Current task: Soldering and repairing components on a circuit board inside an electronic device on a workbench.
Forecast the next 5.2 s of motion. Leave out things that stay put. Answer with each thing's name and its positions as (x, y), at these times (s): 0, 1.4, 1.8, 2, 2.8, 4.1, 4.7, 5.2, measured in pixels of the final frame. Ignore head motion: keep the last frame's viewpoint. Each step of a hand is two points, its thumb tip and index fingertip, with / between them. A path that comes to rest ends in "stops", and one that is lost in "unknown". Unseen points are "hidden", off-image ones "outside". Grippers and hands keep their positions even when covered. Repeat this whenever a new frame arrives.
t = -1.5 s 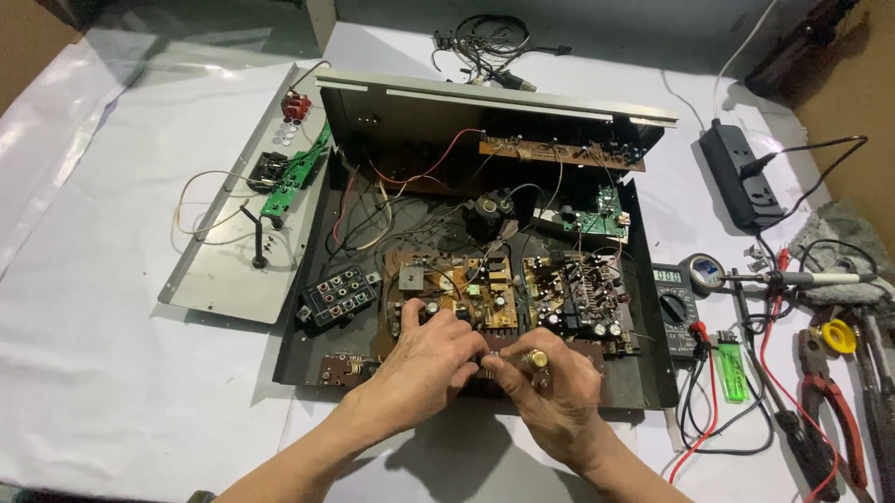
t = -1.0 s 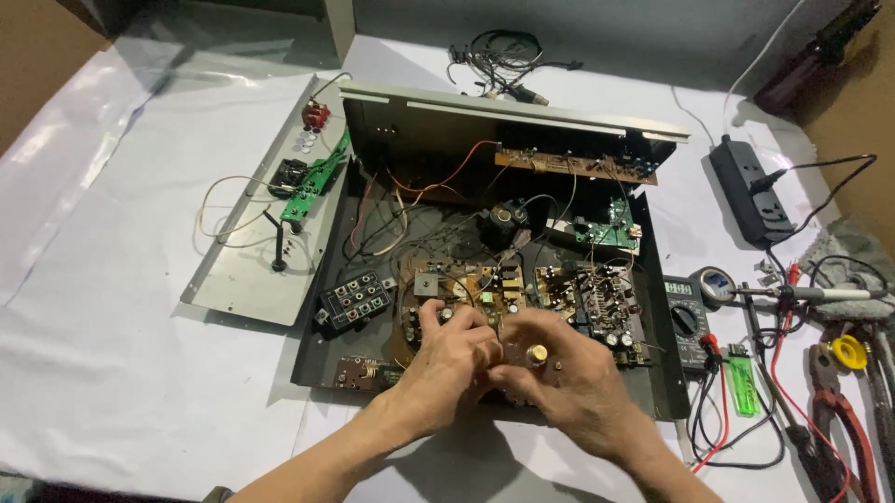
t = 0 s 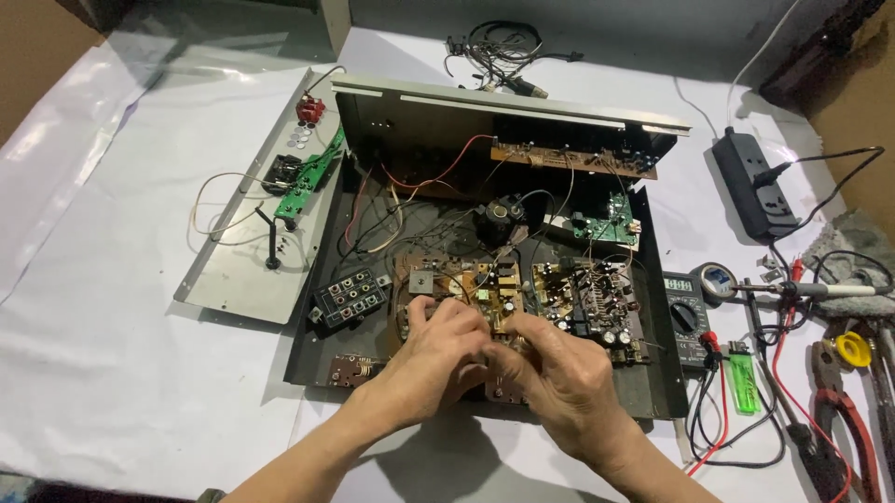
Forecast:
left hand: (492, 378)/(493, 367) (457, 356)/(467, 374) (481, 368)/(478, 369) (477, 363)/(478, 368) (484, 366)/(486, 372) (472, 371)/(470, 377) (477, 372)/(476, 379) (479, 377)/(469, 392)
right hand: (495, 354)/(502, 326) (499, 351)/(518, 330) (500, 350)/(518, 330) (500, 352)/(519, 330) (497, 361)/(488, 343) (497, 347)/(513, 341) (500, 340)/(536, 362) (495, 340)/(542, 367)

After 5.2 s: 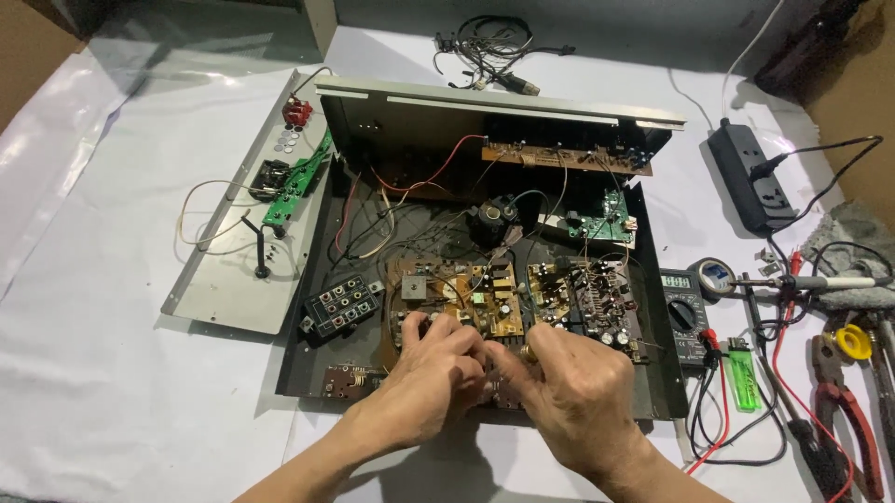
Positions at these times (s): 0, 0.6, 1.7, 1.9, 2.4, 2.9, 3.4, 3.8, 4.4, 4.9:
left hand: (476, 384)/(466, 400) (478, 367)/(479, 381) (480, 369)/(477, 382) (487, 371)/(488, 382) (493, 378)/(482, 382) (488, 372)/(482, 380) (495, 374)/(480, 386) (489, 369)/(478, 381) (458, 360)/(479, 377) (477, 371)/(481, 378)
right hand: (491, 350)/(539, 377) (487, 363)/(537, 384) (485, 365)/(536, 380) (486, 364)/(538, 382) (502, 378)/(509, 373) (499, 364)/(503, 355) (495, 373)/(524, 375) (489, 368)/(513, 358) (500, 367)/(528, 372) (496, 362)/(542, 376)

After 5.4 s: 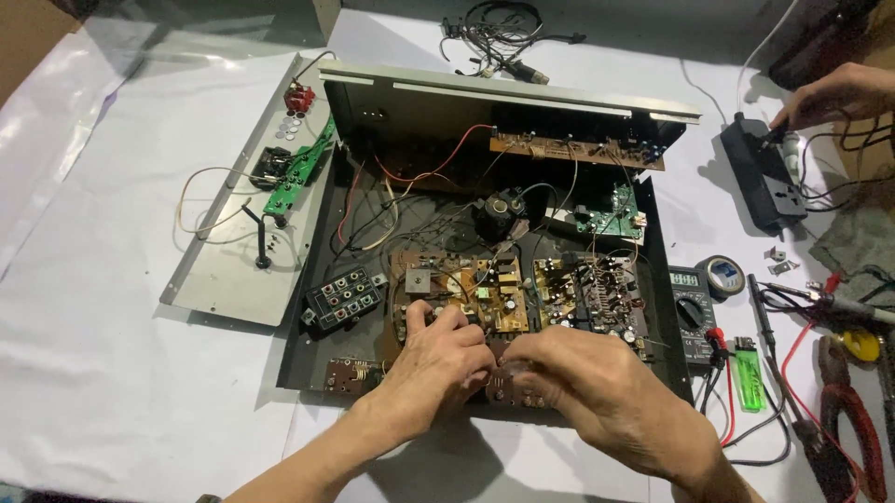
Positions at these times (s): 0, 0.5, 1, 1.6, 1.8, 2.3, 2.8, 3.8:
screwdriver with gold-capped handle: (517, 366) (525, 359) (529, 360) (530, 356) (531, 356) (516, 357) (522, 349) (543, 356)
left hand: (480, 366)/(480, 376) (455, 361)/(475, 374) (443, 361)/(463, 383) (465, 366)/(482, 377) (485, 360)/(484, 378) (480, 363)/(493, 361) (473, 358)/(485, 365) (491, 373)/(493, 354)
right hand: (519, 380)/(505, 361) (500, 374)/(531, 372) (493, 363)/(548, 382) (492, 361)/(544, 378) (494, 372)/(546, 377) (502, 377)/(509, 367) (496, 373)/(523, 364) (507, 372)/(535, 362)

